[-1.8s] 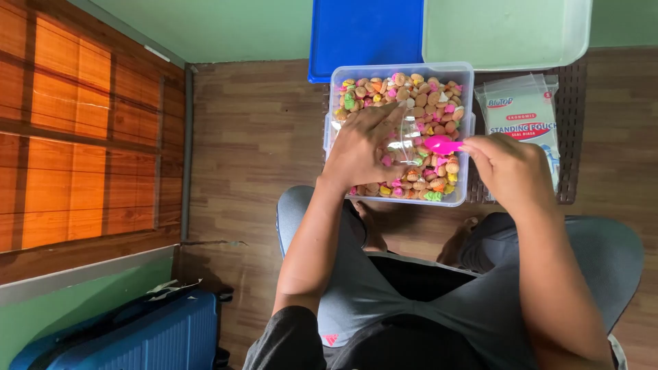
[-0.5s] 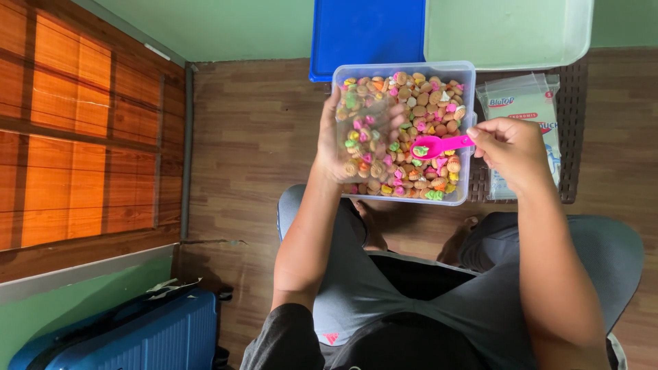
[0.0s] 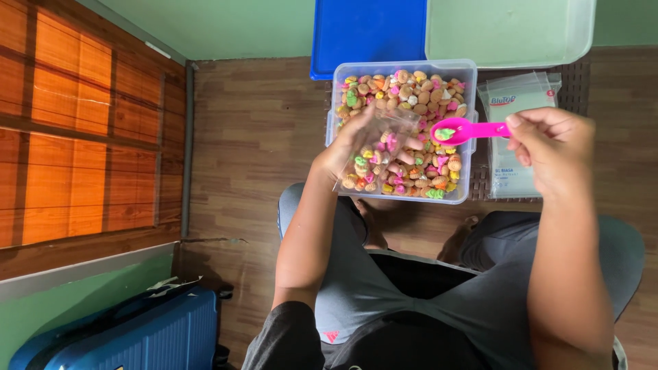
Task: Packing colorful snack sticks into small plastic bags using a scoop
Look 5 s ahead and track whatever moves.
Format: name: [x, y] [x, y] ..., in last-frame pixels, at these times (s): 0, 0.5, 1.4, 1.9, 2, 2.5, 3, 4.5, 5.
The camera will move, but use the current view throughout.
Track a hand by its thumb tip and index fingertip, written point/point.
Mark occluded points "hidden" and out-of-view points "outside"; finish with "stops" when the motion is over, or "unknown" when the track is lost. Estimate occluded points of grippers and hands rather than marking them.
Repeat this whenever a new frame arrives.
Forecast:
pink plastic scoop: [468, 131] [484, 126] [473, 158] [488, 176] [497, 174] [517, 179] [497, 159] [515, 110] [474, 125]
small clear zip pouch of snacks: [378, 152] [386, 166] [417, 195] [430, 212] [434, 214] [433, 214] [430, 200] [386, 132] [367, 128]
green iced biscuit: [444, 134] [458, 128] [447, 171] [461, 196] [465, 199] [460, 200] [442, 184] hidden hidden
left hand: [369, 103]/[417, 125] [391, 114]/[433, 156] [432, 139]/[468, 199] [450, 160]/[482, 228] [454, 164]/[485, 232] [452, 166]/[487, 228] [441, 147]/[482, 202] [341, 109]/[385, 95] [317, 94]/[392, 85]
right hand: [512, 122]/[512, 120] [543, 115]/[543, 119] [507, 143]/[509, 121] [508, 145]/[519, 130] [525, 140]/[536, 127] [560, 143]/[571, 131] [545, 134]/[554, 128] [582, 102]/[586, 98] [510, 118]/[515, 108]

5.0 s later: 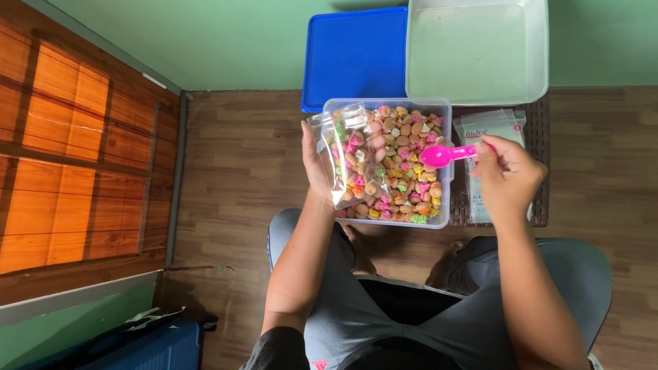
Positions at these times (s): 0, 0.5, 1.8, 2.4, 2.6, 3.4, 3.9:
pink plastic scoop: [449, 154] [438, 152] [437, 156] [466, 158] [458, 162] [452, 174] [475, 195]
small clear zip pouch of snacks: [350, 156] [351, 160] [373, 175] [408, 205] [408, 208] [414, 220] [431, 239]
plain tan biscuit: hidden hidden hidden [445, 159] [435, 163] [430, 187] [459, 212]
left hand: [303, 124]/[373, 118] [309, 123]/[363, 116] [354, 125]/[390, 137] [396, 153]/[446, 197] [398, 156]/[448, 201] [406, 163]/[455, 214] [433, 187]/[474, 242]
right hand: [481, 148]/[485, 139] [461, 147]/[464, 141] [471, 142]/[472, 138] [513, 151]/[524, 147] [492, 158]/[501, 153] [486, 156]/[493, 142] [493, 165]/[497, 145]

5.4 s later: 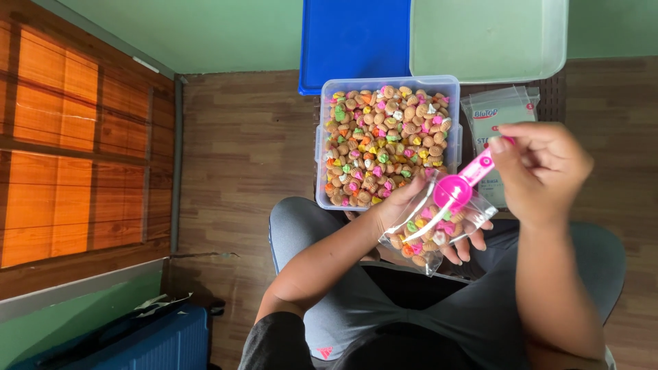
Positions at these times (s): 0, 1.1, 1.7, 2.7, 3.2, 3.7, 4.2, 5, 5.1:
pink plastic scoop: [467, 179] [454, 158] [434, 154] stops
small clear zip pouch of snacks: [434, 223] [414, 168] [432, 189] stops
left hand: [419, 168]/[481, 222] [395, 134]/[434, 126] [427, 161]/[437, 158] [443, 184]/[441, 167] [445, 196]/[442, 158] [440, 196]/[430, 156] [438, 195]/[440, 155] [441, 184]/[442, 157] [439, 185]/[438, 157]
right hand: [496, 143]/[508, 134] [472, 152]/[480, 137] [460, 166]/[460, 162] [456, 163]/[457, 149] [450, 171]/[456, 150] [439, 183]/[448, 150] [454, 188]/[463, 144] [453, 169]/[454, 158] [453, 166]/[452, 154]

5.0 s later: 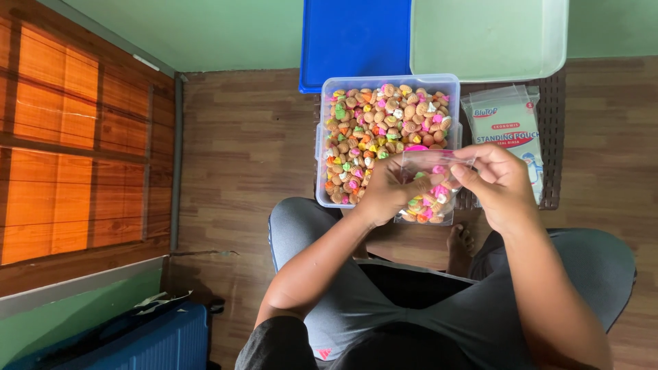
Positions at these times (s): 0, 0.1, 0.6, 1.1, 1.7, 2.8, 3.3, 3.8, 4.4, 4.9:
small clear zip pouch of snacks: [430, 189] [428, 190] [422, 196] [425, 200] [429, 195] [432, 199] stops
left hand: [441, 183]/[441, 156] [438, 185]/[438, 156] [432, 172]/[435, 162] [431, 173]/[436, 169] [428, 166]/[436, 171] [432, 174]/[433, 175] [438, 183]/[443, 172] [438, 186]/[443, 177] [439, 190]/[443, 173] [434, 178]/[441, 171]
right hand: [453, 168]/[454, 157] [453, 165]/[452, 153] [450, 174]/[452, 168] [454, 178]/[454, 174] [460, 176]/[463, 172] [459, 182]/[464, 177] [453, 189]/[452, 178] [451, 191]/[453, 184] [453, 190]/[451, 181] [454, 185]/[453, 176]

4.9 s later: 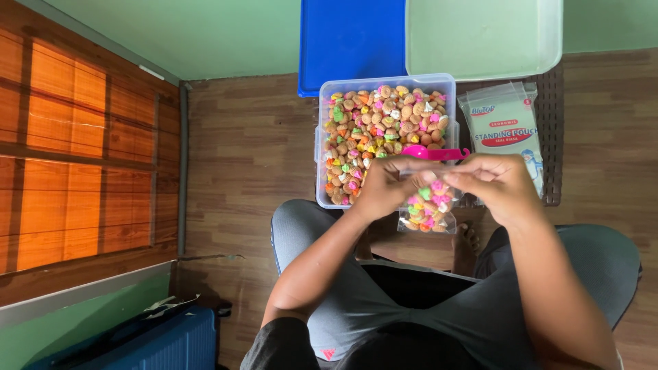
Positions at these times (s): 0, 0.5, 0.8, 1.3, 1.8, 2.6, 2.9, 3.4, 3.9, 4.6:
small clear zip pouch of snacks: [428, 200] [424, 168] [425, 146] [427, 139] [411, 138] [402, 132] [401, 132] [412, 133] [423, 121] [422, 125]
left hand: [431, 176]/[438, 169] [397, 139]/[402, 140] [431, 168]/[421, 158] [437, 168]/[423, 157] [411, 144]/[398, 133] [430, 200]/[371, 106] [429, 190]/[369, 106] [424, 170]/[379, 129] [422, 166]/[402, 159] [419, 167]/[414, 167]
right hand: [452, 182]/[450, 173] [437, 188]/[434, 172] [440, 184]/[442, 164] [440, 175]/[451, 163] [428, 182]/[435, 148] [431, 182]/[436, 155] [437, 173]/[434, 159] [438, 162]/[438, 153] [439, 161]/[432, 162] [444, 159]/[433, 160]

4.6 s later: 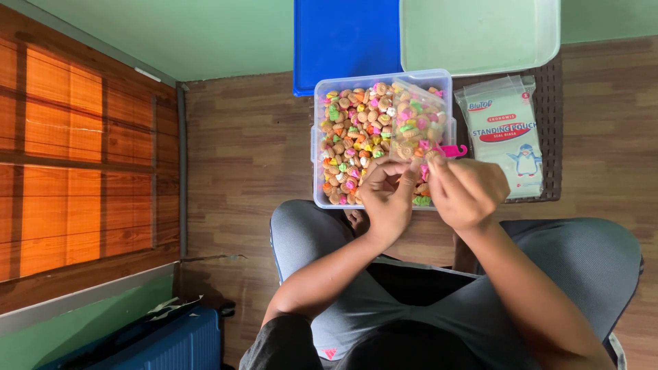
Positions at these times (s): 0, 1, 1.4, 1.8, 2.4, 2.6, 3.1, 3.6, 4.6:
small clear zip pouch of snacks: [417, 123] [423, 127] [418, 136] [419, 131] [428, 137] [426, 143] [435, 141] [467, 119] outside
left hand: [415, 165]/[410, 165] [423, 167]/[420, 167] [419, 165]/[420, 167] [425, 172]/[422, 169] [415, 168]/[414, 168] [410, 164]/[413, 168] [375, 152]/[380, 153] [416, 156]/[406, 126] outside
right hand: [439, 157]/[429, 158] [440, 161]/[433, 162] [437, 162]/[439, 159] [436, 163]/[432, 160] [434, 166]/[435, 170] [433, 166]/[432, 163] [464, 140]/[465, 113] [482, 142]/[513, 95] outside

